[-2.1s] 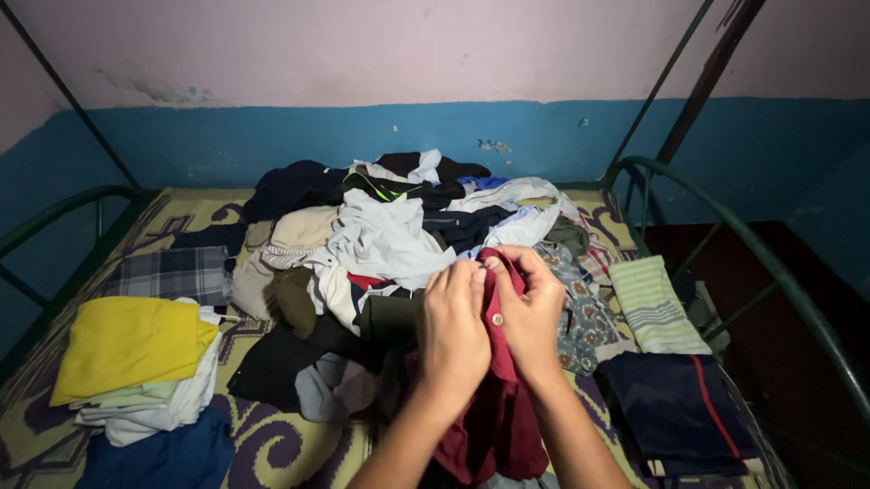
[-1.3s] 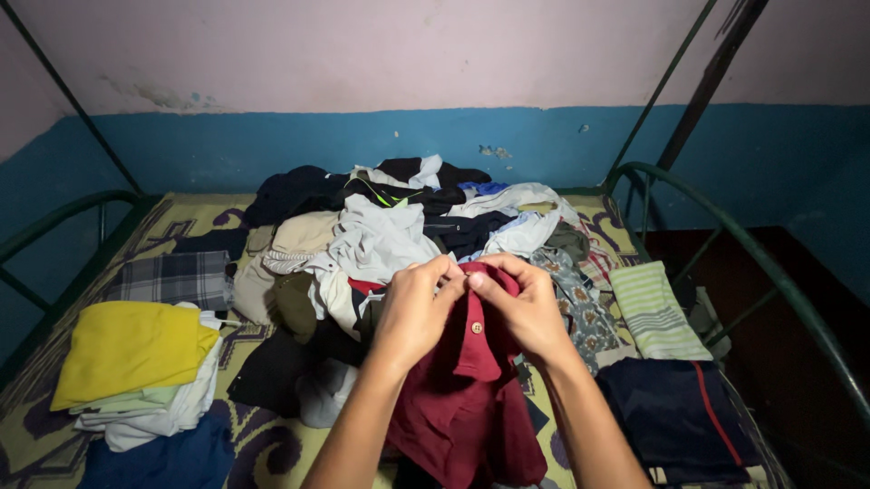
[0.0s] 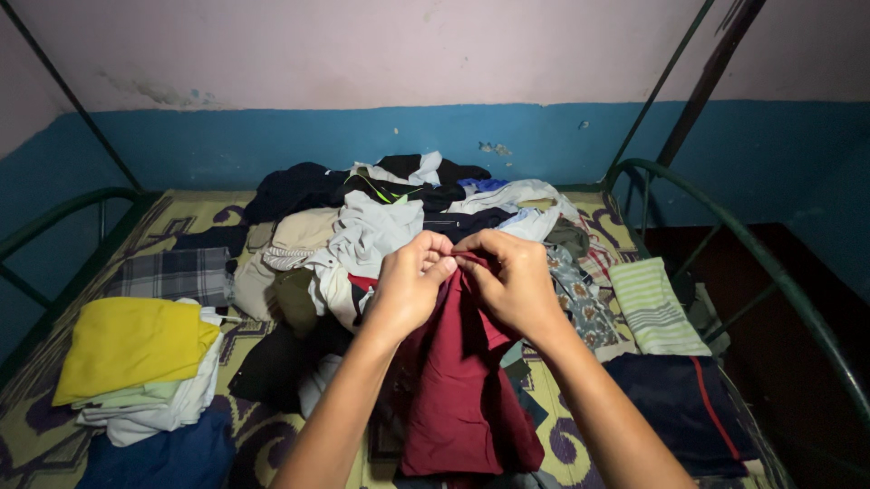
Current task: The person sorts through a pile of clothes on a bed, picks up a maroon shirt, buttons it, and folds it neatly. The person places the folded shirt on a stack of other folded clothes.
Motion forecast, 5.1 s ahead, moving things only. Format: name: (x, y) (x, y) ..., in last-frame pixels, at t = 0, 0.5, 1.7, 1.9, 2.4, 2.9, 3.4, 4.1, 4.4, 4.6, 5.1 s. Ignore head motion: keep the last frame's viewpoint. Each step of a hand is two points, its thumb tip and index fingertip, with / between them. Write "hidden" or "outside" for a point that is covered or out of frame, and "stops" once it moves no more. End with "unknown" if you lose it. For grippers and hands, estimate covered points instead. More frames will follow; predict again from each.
maroon button-up shirt: (462, 374) (466, 374) (457, 379) (457, 381) (460, 365) (468, 370) (449, 368) (458, 362) (454, 356) (468, 379) (474, 356)
left hand: (452, 262)/(451, 254) (457, 261)/(455, 257) (448, 247)/(449, 233) (453, 247)/(455, 234) (462, 247)/(455, 238) (466, 270)/(462, 255) (417, 252)/(426, 244) (424, 260)/(428, 245) (422, 250)/(428, 233) (483, 306)/(493, 257) (472, 258)/(471, 257)
right hand: (463, 260)/(463, 249) (464, 259)/(461, 247) (459, 256)/(463, 233) (460, 257)/(465, 240) (485, 253)/(501, 248) (465, 279)/(465, 235) (495, 276)/(499, 274) (522, 244)/(511, 249) (535, 228)/(523, 230) (531, 219)/(519, 221) (524, 220)/(521, 217)

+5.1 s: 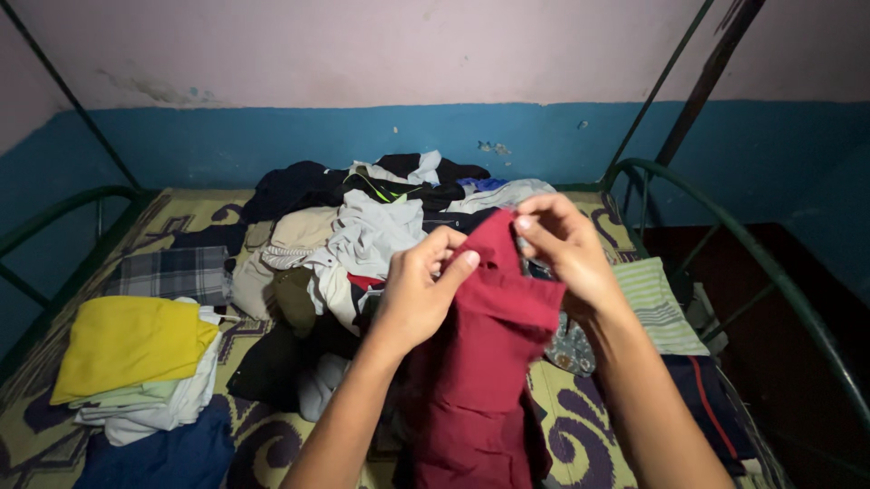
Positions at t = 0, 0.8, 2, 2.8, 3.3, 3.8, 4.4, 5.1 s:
maroon button-up shirt: (476, 356) (447, 363) (442, 359) (491, 313) (479, 295) (450, 319) (460, 286) (500, 292)
left hand: (475, 257)/(474, 256) (451, 255)/(464, 241) (458, 245)/(459, 234) (425, 311)/(424, 293) (485, 269)/(499, 251) (414, 239)/(419, 201) (413, 234)/(419, 190) (443, 200)/(445, 172)
right hand: (527, 219)/(524, 217) (489, 263)/(498, 226) (509, 229)/(516, 194) (539, 180)/(549, 158) (471, 269)/(459, 227) (463, 249)/(453, 235) (517, 210)/(512, 188) (503, 189)/(503, 174)

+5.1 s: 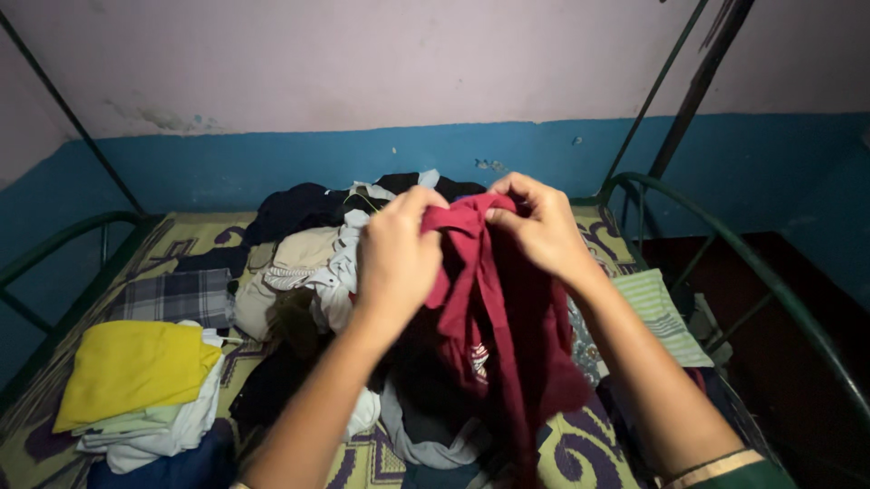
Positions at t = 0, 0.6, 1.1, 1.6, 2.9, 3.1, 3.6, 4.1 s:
maroon button-up shirt: (492, 312) (428, 340) (437, 341) (438, 337) (443, 262) (441, 268) (432, 249) (421, 237)
left hand: (435, 225)/(436, 199) (420, 230)/(417, 216) (412, 214)/(425, 232) (407, 219)/(409, 207) (338, 177)/(329, 161) (340, 179)/(332, 164) (293, 187)/(288, 157) (300, 194)/(304, 185)
right hand: (492, 214)/(492, 200) (435, 247)/(438, 254) (462, 223)/(449, 237) (475, 225)/(463, 239) (550, 154)/(552, 153) (555, 185)/(558, 167) (595, 145)/(591, 138) (590, 162)/(585, 176)

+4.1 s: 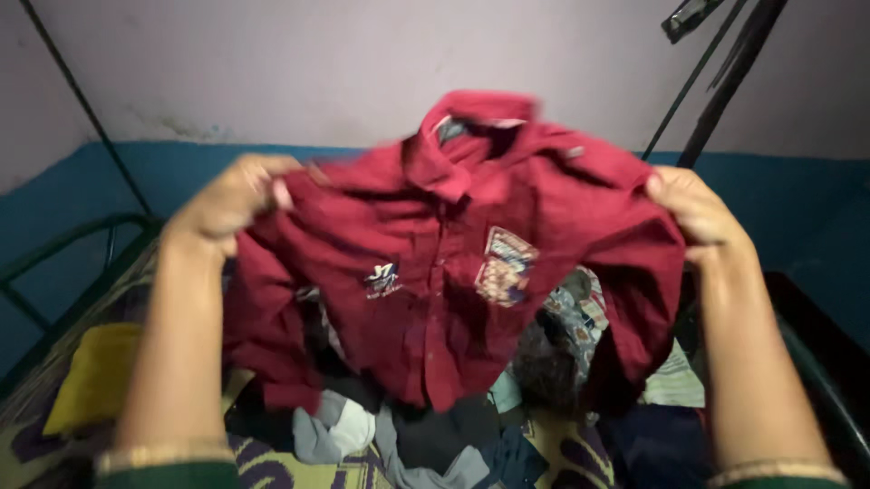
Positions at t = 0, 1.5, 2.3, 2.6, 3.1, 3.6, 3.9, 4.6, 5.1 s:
maroon button-up shirt: (442, 251) (462, 267) (464, 318) (476, 267) (488, 320) (442, 273) (427, 259) (432, 254) (442, 248)
left hand: (329, 202)/(332, 193) (313, 177)/(356, 157) (425, 213)/(433, 207) (463, 199)/(465, 159) (492, 189)/(483, 171) (476, 189)/(467, 170) (470, 169)/(454, 157) (443, 170)/(433, 148) (429, 165)/(422, 141)
right hand: (614, 188)/(608, 202) (683, 198)/(671, 197) (528, 204)/(524, 211) (469, 213)/(475, 184) (497, 219)/(503, 189) (508, 270)/(504, 246) (455, 262)/(481, 234) (528, 292)/(534, 286) (578, 311)/(568, 308)

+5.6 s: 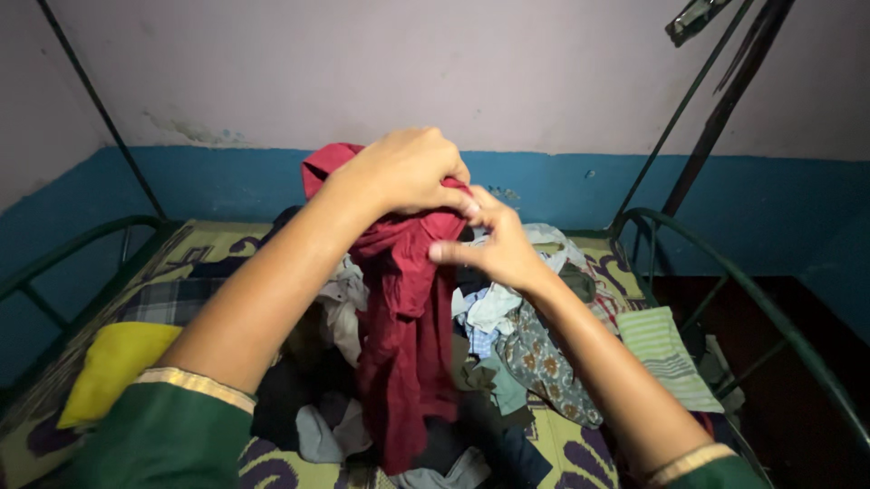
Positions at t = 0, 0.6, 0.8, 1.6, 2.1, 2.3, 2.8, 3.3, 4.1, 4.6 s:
maroon button-up shirt: (408, 292) (424, 303) (438, 302) (487, 275) (432, 289) (434, 285) (453, 321) (519, 301) (393, 259) (385, 260)
left hand: (470, 212)/(454, 192) (464, 221)/(460, 200) (423, 213)/(453, 182) (408, 224)/(403, 184) (395, 202)/(428, 201) (385, 228)/(422, 224) (397, 235)/(434, 225) (497, 250)/(479, 231) (421, 171)/(414, 140) (435, 171)/(417, 124)
right hand: (445, 257)/(448, 222) (461, 232)/(466, 242) (482, 213)/(487, 228) (585, 181)/(568, 184) (524, 176)/(511, 185) (529, 206)/(516, 203) (517, 203)/(504, 207) (529, 208)/(516, 208) (547, 297)/(552, 287) (525, 284)/(499, 265)

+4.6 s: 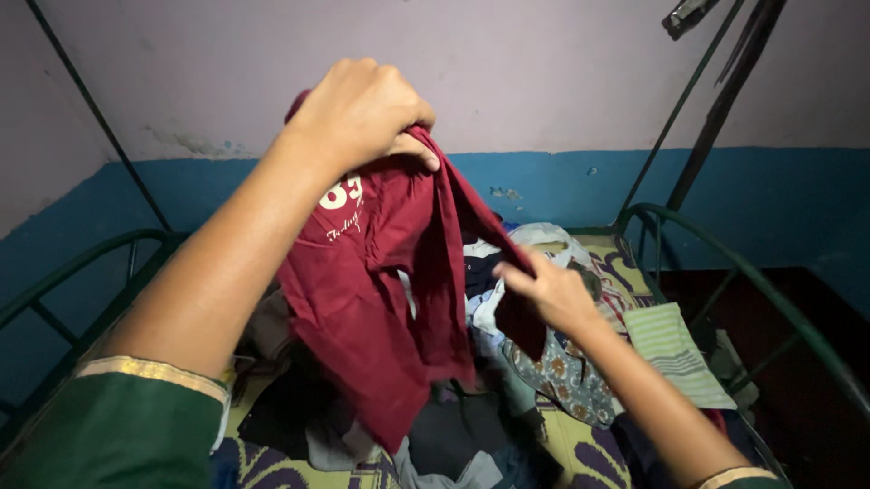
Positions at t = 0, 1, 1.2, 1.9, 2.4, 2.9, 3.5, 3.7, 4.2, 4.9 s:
maroon button-up shirt: (387, 265) (373, 257) (358, 257) (392, 279) (376, 280) (427, 318) (495, 299) (491, 265) (467, 283) (478, 314)
left hand: (434, 175)/(415, 128) (413, 158)/(392, 122) (407, 159)/(380, 127) (451, 175)/(439, 147) (417, 205)/(391, 165) (462, 224)/(465, 222) (380, 234)/(450, 249) (458, 329)/(469, 301) (398, 200)/(431, 193) (413, 228)/(468, 228)
right hand: (529, 284)/(502, 266) (489, 291)/(496, 284) (564, 242)/(568, 246) (473, 339)/(457, 328) (541, 309)/(522, 284) (507, 223)/(508, 198) (527, 199)/(513, 223) (535, 194)/(512, 202) (554, 188)/(536, 161) (513, 222)/(490, 235)

